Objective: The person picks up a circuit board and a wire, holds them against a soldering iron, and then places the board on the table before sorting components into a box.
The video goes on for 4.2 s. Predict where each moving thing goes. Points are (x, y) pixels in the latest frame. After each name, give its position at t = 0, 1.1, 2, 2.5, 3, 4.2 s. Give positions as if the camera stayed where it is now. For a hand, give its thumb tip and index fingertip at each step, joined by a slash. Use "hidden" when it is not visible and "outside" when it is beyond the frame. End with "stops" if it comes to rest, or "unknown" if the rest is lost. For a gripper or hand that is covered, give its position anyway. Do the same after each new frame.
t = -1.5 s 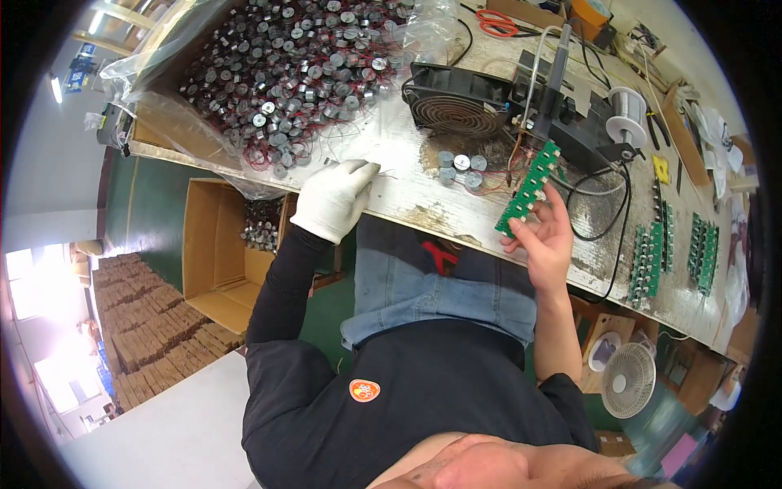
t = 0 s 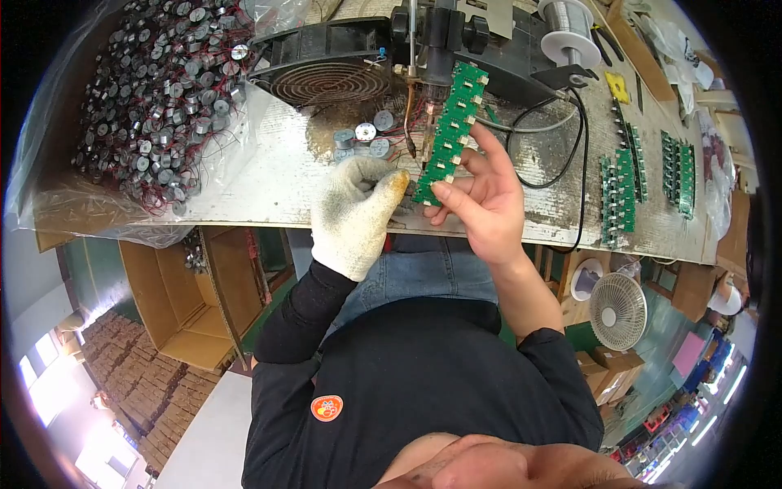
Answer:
green circuit board strip: (451, 134) (450, 138) (453, 136) (451, 139) (470, 134) (464, 128)
small round metal component with wires: (345, 155) (344, 155) (347, 155) (344, 154) (327, 171) (327, 171)
small round metal component with wires: hidden hidden hidden hidden (245, 190) (260, 197)
left hand: (397, 177)/(392, 177) (395, 182)/(395, 174) (402, 178)/(410, 174) (403, 177)/(409, 179) (260, 177)/(242, 167) (238, 179)/(229, 178)
right hand: (441, 189)/(464, 122) (441, 192)/(466, 126) (440, 193)/(466, 126) (441, 192)/(467, 125) (455, 183)/(481, 127) (453, 175)/(479, 121)

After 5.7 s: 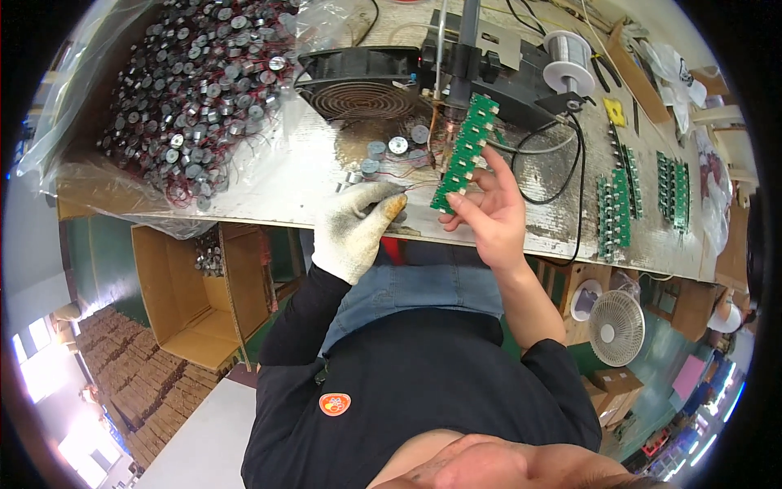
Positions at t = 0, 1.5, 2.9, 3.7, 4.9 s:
green circuit board strip: (464, 154) (478, 141) (473, 146) (518, 241) (515, 152)
left hand: (397, 202)/(400, 192) (421, 186)/(423, 189) (421, 196)/(423, 197) (487, 248)/(501, 225) (543, 166)/(543, 158)
right hand: (457, 199)/(480, 145) (464, 186)/(492, 132) (459, 191)/(486, 136) (505, 288)/(531, 225) (568, 162)/(562, 165)

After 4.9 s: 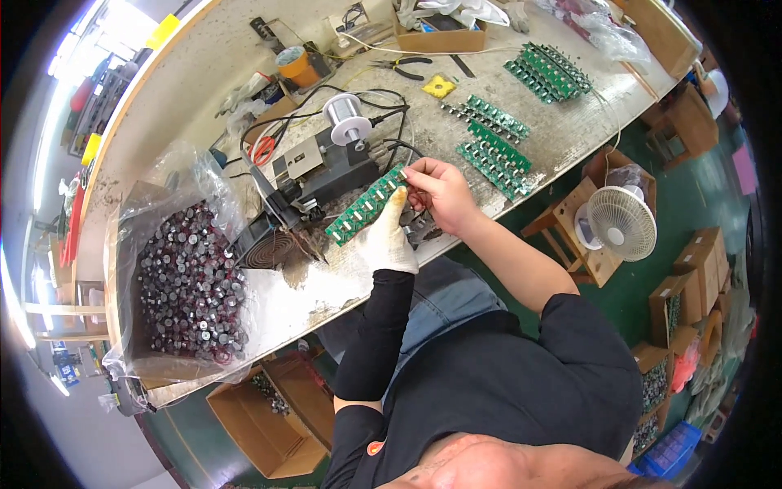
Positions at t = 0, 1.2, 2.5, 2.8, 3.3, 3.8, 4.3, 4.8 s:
green circuit board strip: (368, 204) (378, 184) (408, 164) (401, 172) (394, 193) (247, 405) hidden hidden
left hand: (393, 193)/(392, 187) (393, 183)/(387, 172) (408, 182)/(399, 176) (410, 179)/(405, 171) (414, 213)/(390, 190) (250, 402)/(244, 401) (245, 390)/(236, 398) (249, 336)/(237, 339)
right hand: (408, 172)/(406, 178) (410, 152)/(403, 161) (415, 159)/(407, 160) (421, 156)/(411, 161) (440, 183)/(436, 160) (419, 195)/(417, 184) (441, 201)/(442, 195) (433, 224)/(439, 225)

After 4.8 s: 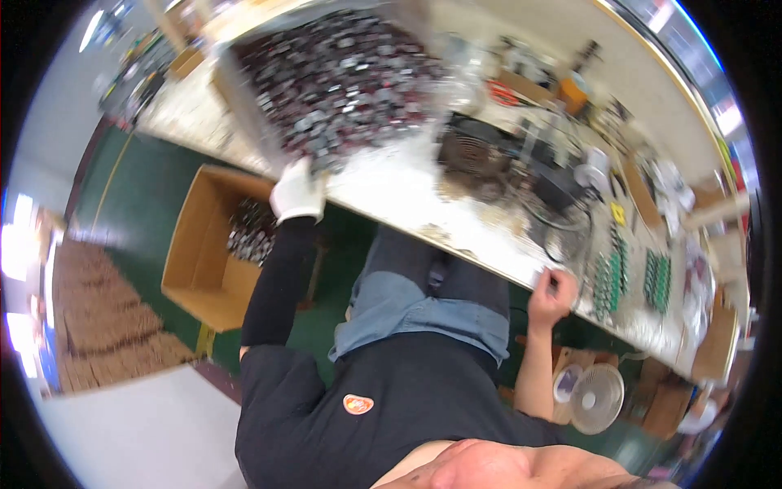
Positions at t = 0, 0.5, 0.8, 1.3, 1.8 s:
green circuit board strip: (615, 281) (615, 281) (615, 281) (639, 265) (561, 257)
small round metal component with wires: hidden (338, 185) (371, 167) (421, 196) (425, 210)
left hand: (325, 173)/(311, 163) (339, 162)/(332, 160) (367, 146)/(363, 143) (420, 177)/(419, 174) (462, 227)/(458, 226)
right hand: (547, 271)/(550, 275) (559, 274)/(564, 276) (610, 294)/(616, 298) (641, 291)/(652, 287) (566, 269)/(576, 256)

